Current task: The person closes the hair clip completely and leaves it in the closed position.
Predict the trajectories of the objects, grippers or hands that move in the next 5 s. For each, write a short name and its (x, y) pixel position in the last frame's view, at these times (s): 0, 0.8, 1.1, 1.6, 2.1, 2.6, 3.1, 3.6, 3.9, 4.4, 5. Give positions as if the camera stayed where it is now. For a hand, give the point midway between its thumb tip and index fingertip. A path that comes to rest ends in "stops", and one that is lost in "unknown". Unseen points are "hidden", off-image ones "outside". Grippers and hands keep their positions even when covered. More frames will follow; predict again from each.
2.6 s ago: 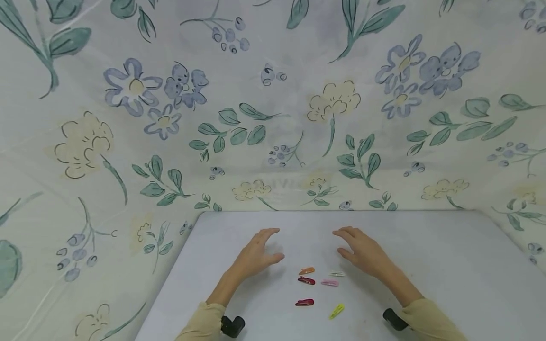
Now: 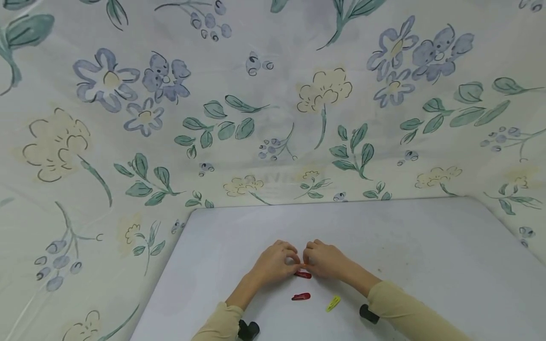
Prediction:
orange hair clip: (302, 266) (302, 265) (303, 262) (305, 250) (308, 236) (311, 233) (309, 233) (310, 234) (310, 234) (308, 234) (303, 234)
left hand: (285, 264) (285, 262) (287, 260) (287, 248) (290, 236) (294, 232) (293, 234) (293, 235) (293, 236) (290, 235) (285, 233)
right hand: (290, 265) (290, 265) (292, 262) (295, 251) (299, 237) (302, 233) (301, 234) (301, 234) (300, 235) (298, 235) (291, 235)

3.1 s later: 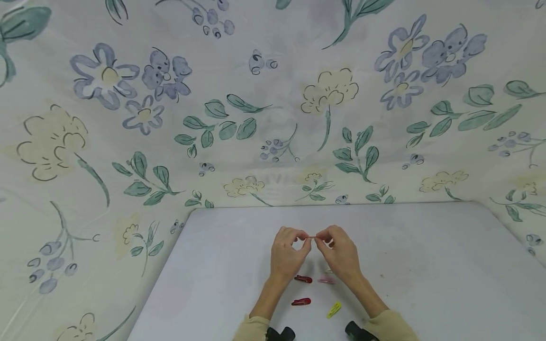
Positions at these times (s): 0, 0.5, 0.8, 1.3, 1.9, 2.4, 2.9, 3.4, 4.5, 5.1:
orange hair clip: (311, 237) (312, 237) (312, 238) (310, 238) (304, 237) (304, 244) (303, 250) stops
left hand: (294, 237) (295, 238) (294, 239) (291, 238) (286, 236) (286, 245) (284, 249) (284, 251) (282, 255) (284, 271)
right hand: (302, 237) (303, 237) (302, 238) (299, 239) (292, 238) (293, 245) (292, 249) (292, 249) (296, 247) (293, 270)

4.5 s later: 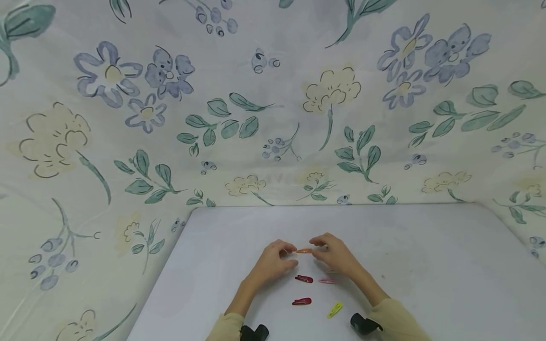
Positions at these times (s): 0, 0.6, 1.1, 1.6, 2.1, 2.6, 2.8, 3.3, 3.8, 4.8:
dark red hair clip: (305, 278) (305, 278) (304, 278) (303, 280) (303, 280) (303, 275) (303, 273) (306, 266) (308, 254) (313, 239)
left hand: (283, 254) (286, 270) (287, 277) (287, 278) (286, 278) (286, 273) (286, 271) (288, 267) (291, 252) (297, 238)
right hand: (297, 247) (294, 270) (296, 277) (294, 280) (294, 280) (293, 274) (294, 271) (297, 264) (298, 254) (305, 238)

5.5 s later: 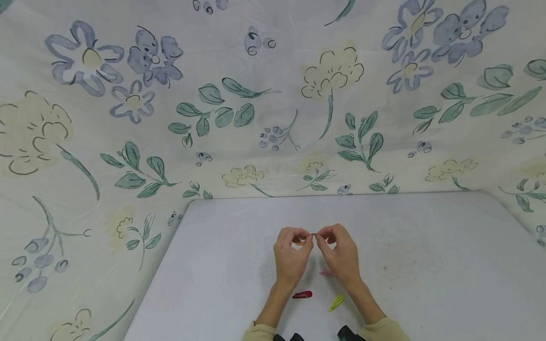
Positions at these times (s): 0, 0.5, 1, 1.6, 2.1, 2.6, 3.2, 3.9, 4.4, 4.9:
dark red hair clip: (313, 234) (313, 234) (313, 235) (313, 235) (309, 235) (306, 243) (302, 249) (304, 250) stops
left hand: (295, 234) (295, 234) (295, 235) (297, 235) (294, 235) (289, 243) (286, 249) stops
right hand: (305, 234) (304, 235) (304, 235) (302, 236) (297, 237) (294, 244) (292, 249) (294, 250) (293, 250) (300, 246)

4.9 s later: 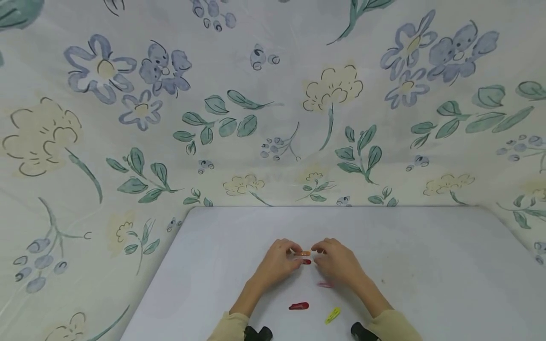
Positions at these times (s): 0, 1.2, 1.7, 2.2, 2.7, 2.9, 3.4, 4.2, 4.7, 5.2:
white hair clip: hidden (334, 273) (335, 274) (335, 275) (334, 272) (333, 267) (328, 255) (319, 248) stops
left hand: (287, 255) (316, 269) (317, 271) (316, 273) (317, 269) (316, 267) (312, 254) (304, 247) (299, 246) (299, 247)
right hand: (299, 254) (324, 268) (324, 273) (324, 275) (323, 271) (322, 267) (318, 254) (311, 248) stops

